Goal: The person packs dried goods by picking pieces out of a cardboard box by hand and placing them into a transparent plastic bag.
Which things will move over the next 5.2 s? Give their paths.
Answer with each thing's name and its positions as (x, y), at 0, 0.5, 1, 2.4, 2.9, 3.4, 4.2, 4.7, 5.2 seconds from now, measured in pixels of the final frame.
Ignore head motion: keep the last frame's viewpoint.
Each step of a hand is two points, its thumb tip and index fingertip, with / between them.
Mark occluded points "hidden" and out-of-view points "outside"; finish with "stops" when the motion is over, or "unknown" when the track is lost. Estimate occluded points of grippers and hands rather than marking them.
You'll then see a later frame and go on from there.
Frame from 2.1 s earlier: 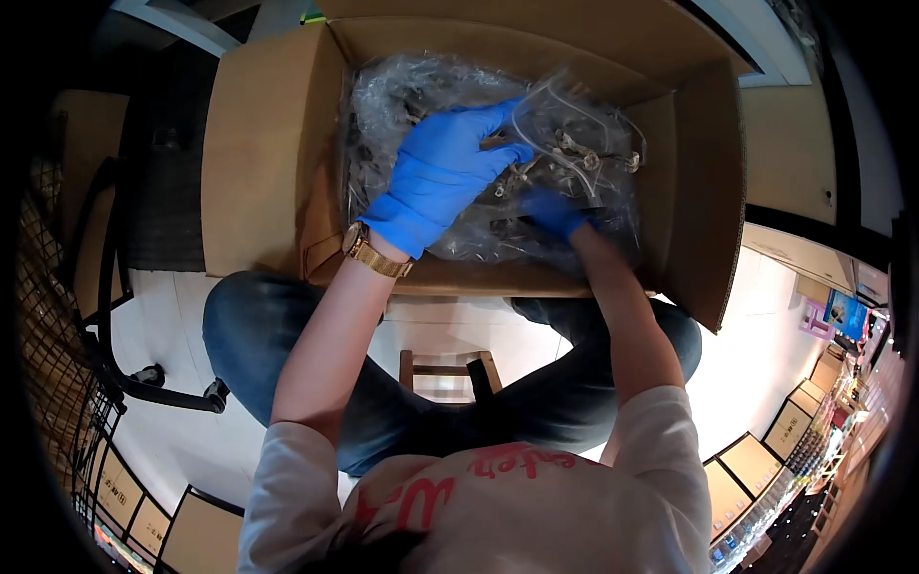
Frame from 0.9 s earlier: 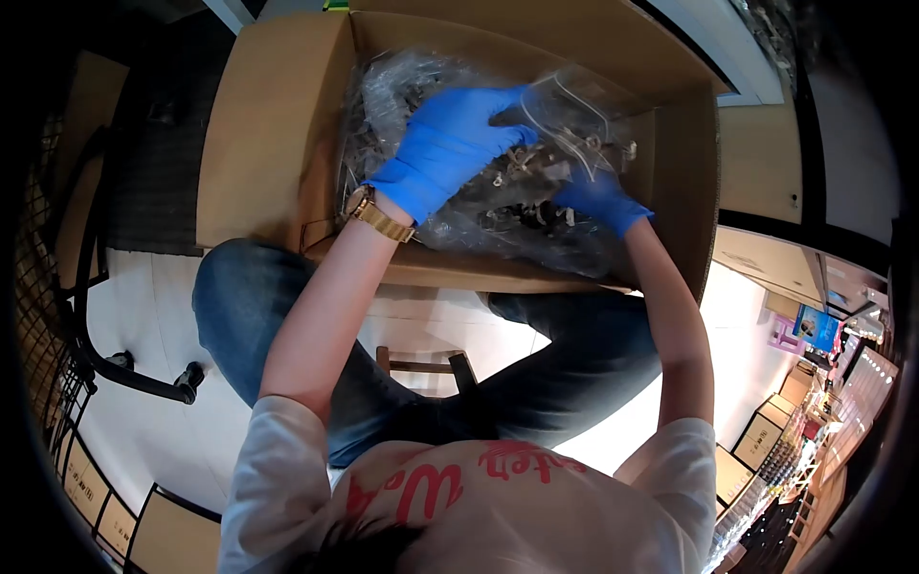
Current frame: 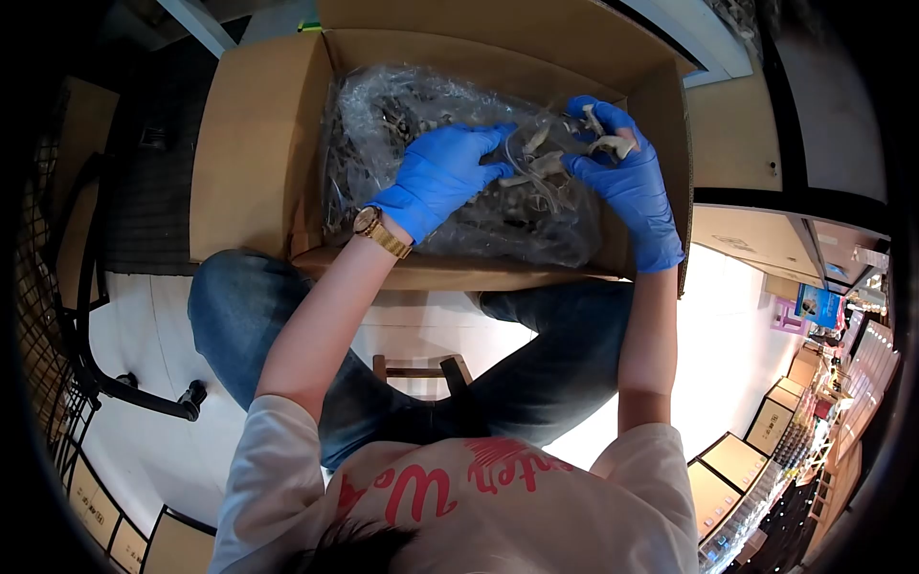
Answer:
transparent zip bag: (534, 169) (526, 162) (507, 115) (505, 119) (472, 159) (478, 159) (487, 168) (498, 180) (494, 189)
handful of dried mushrooms: hidden hidden hidden hidden (537, 200) (604, 128) (601, 159) (527, 153) (500, 143)
left hand: (511, 168)/(512, 132) (498, 162)/(499, 130) (480, 114)/(478, 77) (475, 120)/(475, 90) (431, 158)/(435, 124) (440, 154)/(429, 136) (448, 158)/(439, 141) (461, 182)/(462, 153) (455, 182)/(452, 157)
right hand: (568, 160)/(575, 109) (596, 162)/(591, 120) (509, 206)/(512, 180) (502, 189)/(508, 178) (523, 184)/(520, 170) (600, 147)/(606, 118) (596, 183)/(595, 158) (539, 186)/(517, 119) (529, 179)/(504, 175)

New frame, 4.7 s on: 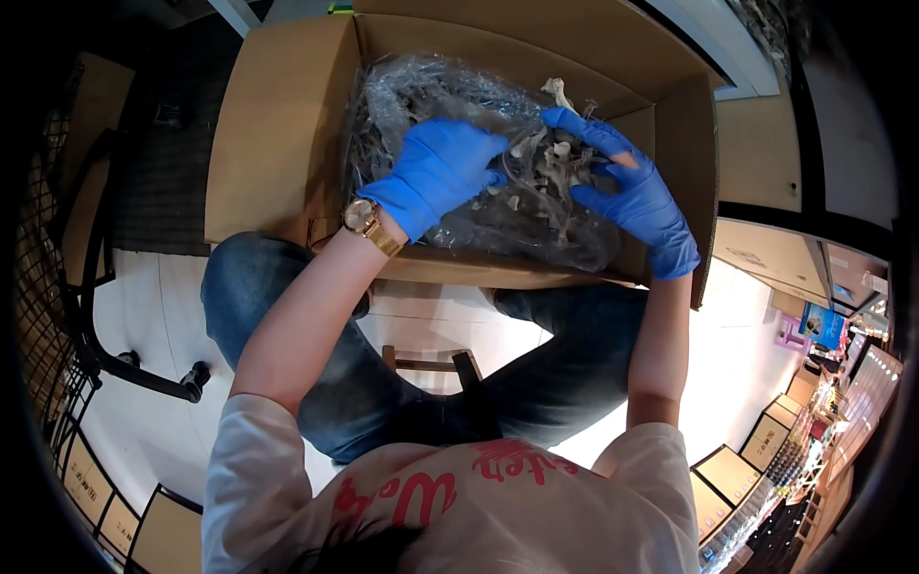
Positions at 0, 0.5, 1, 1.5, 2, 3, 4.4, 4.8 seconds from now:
transparent zip bag: (531, 179) (526, 188) (517, 187) (527, 190) (513, 182) (425, 69) (449, 61) (510, 132)
handful of dried mushrooms: (566, 155) (535, 142) (526, 133) (540, 143) (516, 137) hidden hidden hidden
handful of dried mushrooms: hidden hidden hidden hidden hidden hidden (553, 189) (625, 136)
left hand: (494, 179)/(496, 149) (487, 178)/(485, 153) (510, 174)/(513, 116) (516, 168)/(546, 130) (484, 157)/(521, 113) (401, 36)/(402, 27) (416, 36)/(410, 17) (493, 121)/(495, 111)
right hand: (574, 189)/(559, 121) (562, 180)/(537, 175) (531, 182)/(505, 170) (523, 175)/(505, 169) (557, 159)/(530, 150) (425, 193)/(408, 160) (565, 183)/(550, 168) (630, 136)/(631, 114)

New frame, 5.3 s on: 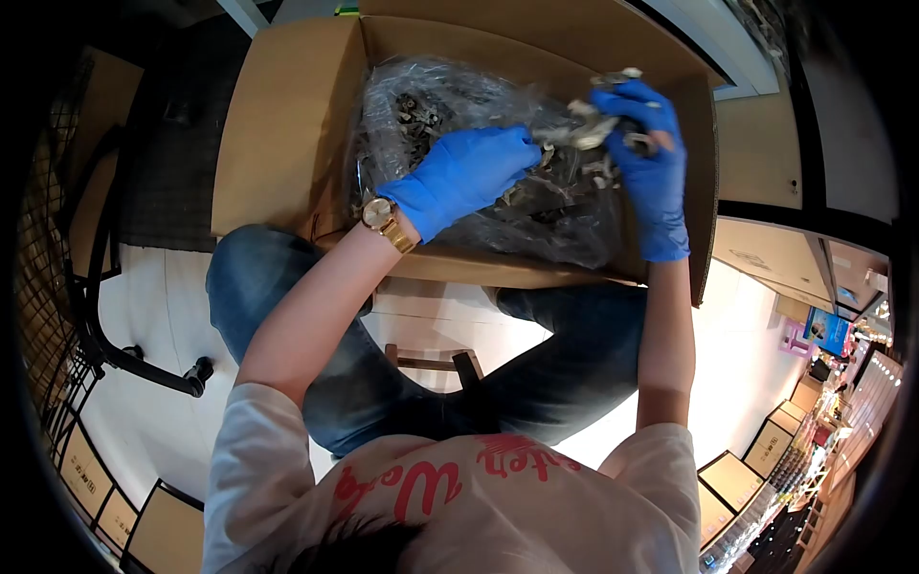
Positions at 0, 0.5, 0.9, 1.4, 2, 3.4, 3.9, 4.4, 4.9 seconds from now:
transparent zip bag: (549, 175) (542, 185) (537, 175) (541, 169) (545, 169) (543, 145) (550, 146) (498, 128) (437, 89)
handful of dried mushrooms: (606, 126) (557, 151) (561, 143) hidden hidden hidden hidden hidden hidden
left hand: (519, 176)/(527, 163) (514, 173)/(519, 167) (499, 165)/(509, 155) (500, 162)/(499, 157) (505, 165)/(503, 161) (495, 151)/(497, 141) (516, 151)/(512, 144) (465, 104)/(468, 97) (389, 60)/(394, 46)
right hand: (608, 130)/(606, 98) (560, 161)/(544, 130) (575, 148)/(569, 107) (594, 139)/(581, 106) (579, 138)/(569, 122) (612, 127)/(612, 131) (612, 119)/(611, 119) (608, 103)/(599, 102) (474, 194)/(500, 157)

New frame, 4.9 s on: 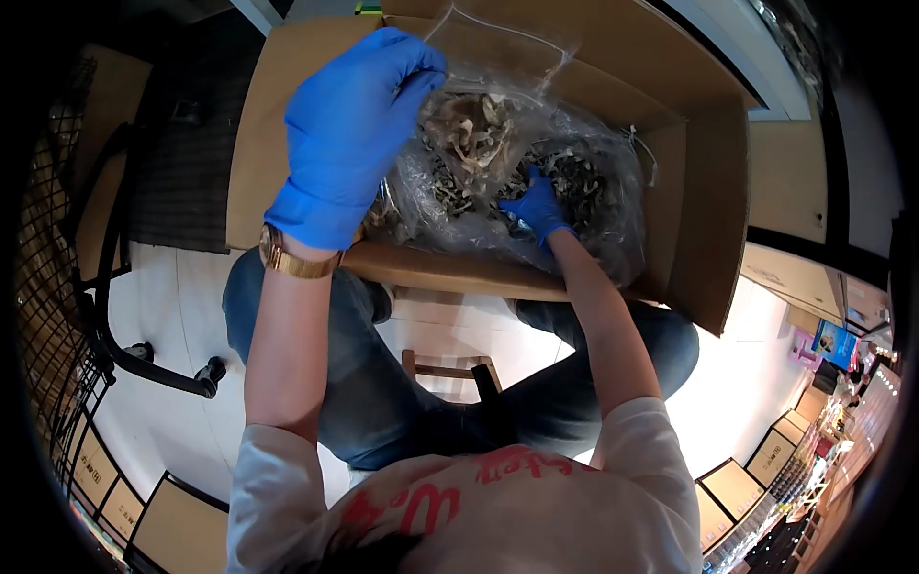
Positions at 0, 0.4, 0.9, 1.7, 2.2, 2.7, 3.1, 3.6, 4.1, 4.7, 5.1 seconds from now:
transparent zip bag: (480, 112) (485, 109) (479, 136) (539, 172) (525, 190) (500, 155) (491, 145) (485, 123) (491, 144) (514, 161) (504, 166)
handful of dried mushrooms: hidden hidden (548, 199) (641, 118) (551, 155) hidden hidden hidden hidden hidden hidden
handful of dried mushrooms: hidden hidden hidden hidden hidden hidden hidden hidden (563, 178) (626, 114) (525, 136)
left hand: (426, 76)/(431, 60) (438, 95)/(446, 81) (447, 105)/(446, 106) (512, 159)/(516, 154) (511, 163)/(511, 157) (470, 128)/(473, 120) (450, 121)/(450, 114) (445, 110)/(448, 106) (450, 132)/(448, 126) (484, 149)/(487, 144) (483, 147)/(484, 142)
right hand: (499, 204)/(525, 165) (497, 177)/(524, 153) (531, 180)/(541, 153) (599, 132)/(648, 99) (555, 178)/(559, 124) (629, 144)/(617, 123) (554, 179)/(553, 162) (497, 174)/(511, 154) (552, 176)/(555, 163) (606, 144)/(616, 112) (555, 159)/(541, 113)

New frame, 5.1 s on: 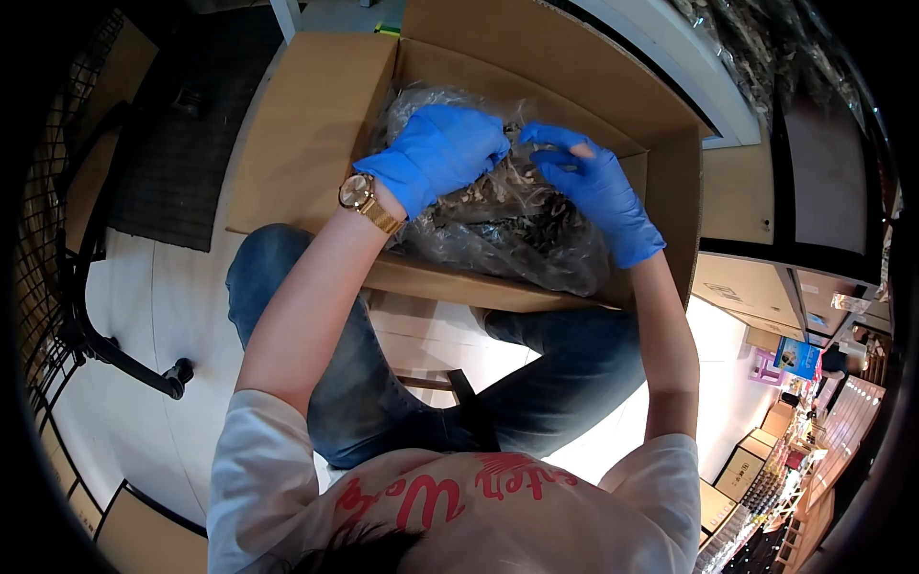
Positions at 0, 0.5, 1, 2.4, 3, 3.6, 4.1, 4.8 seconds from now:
transparent zip bag: (503, 172) (509, 172) (544, 181) (497, 143) (491, 143) (504, 151) (523, 166) (548, 198)
handful of dried mushrooms: hidden hidden hidden (485, 234) (490, 234) (539, 214) (592, 185) (579, 174)
left hand: (488, 156)/(487, 153) (491, 170)/(490, 168) (519, 177)/(521, 168) (471, 126)/(476, 118) (474, 131)/(477, 126) (481, 140)/(481, 133) (499, 168)/(497, 161) (522, 188)/(520, 185)
right hand: (542, 171)/(534, 133) (541, 181)/(538, 168) (577, 167)/(576, 171) (487, 249)/(482, 204) (491, 250)/(487, 240) (548, 224)/(551, 208) (616, 190)/(621, 177) (602, 199)/(602, 173)

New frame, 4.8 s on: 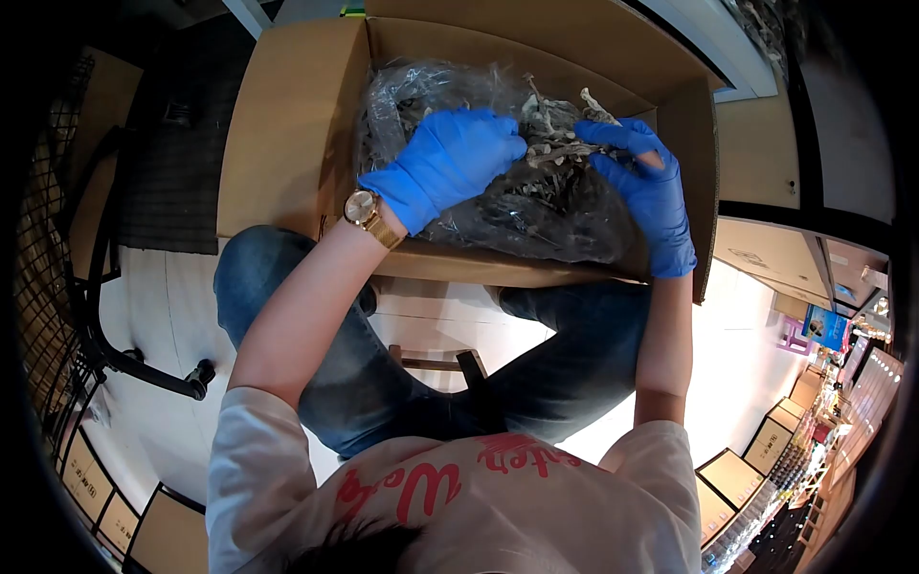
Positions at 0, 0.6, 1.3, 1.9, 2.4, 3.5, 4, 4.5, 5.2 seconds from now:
transparent zip bag: (534, 165) (530, 156) (532, 165) (535, 169) (568, 147) (550, 160) (515, 171) (527, 167) (537, 132)
left hand: (504, 158)/(501, 154) (491, 154)/(488, 148) (497, 166)/(493, 160) (518, 165)/(516, 161) (541, 152)/(544, 145) (522, 188)/(521, 182) (495, 170)/(485, 169) (510, 156)/(508, 147) (505, 81)/(513, 63)
right hand: (597, 161)/(592, 132) (592, 181)/(590, 136) (569, 132)/(573, 103) (556, 156)/(556, 159) (601, 146)/(597, 149) (581, 161)/(579, 163) (534, 146)/(532, 130) (540, 159)/(542, 114) (649, 129)/(637, 75)

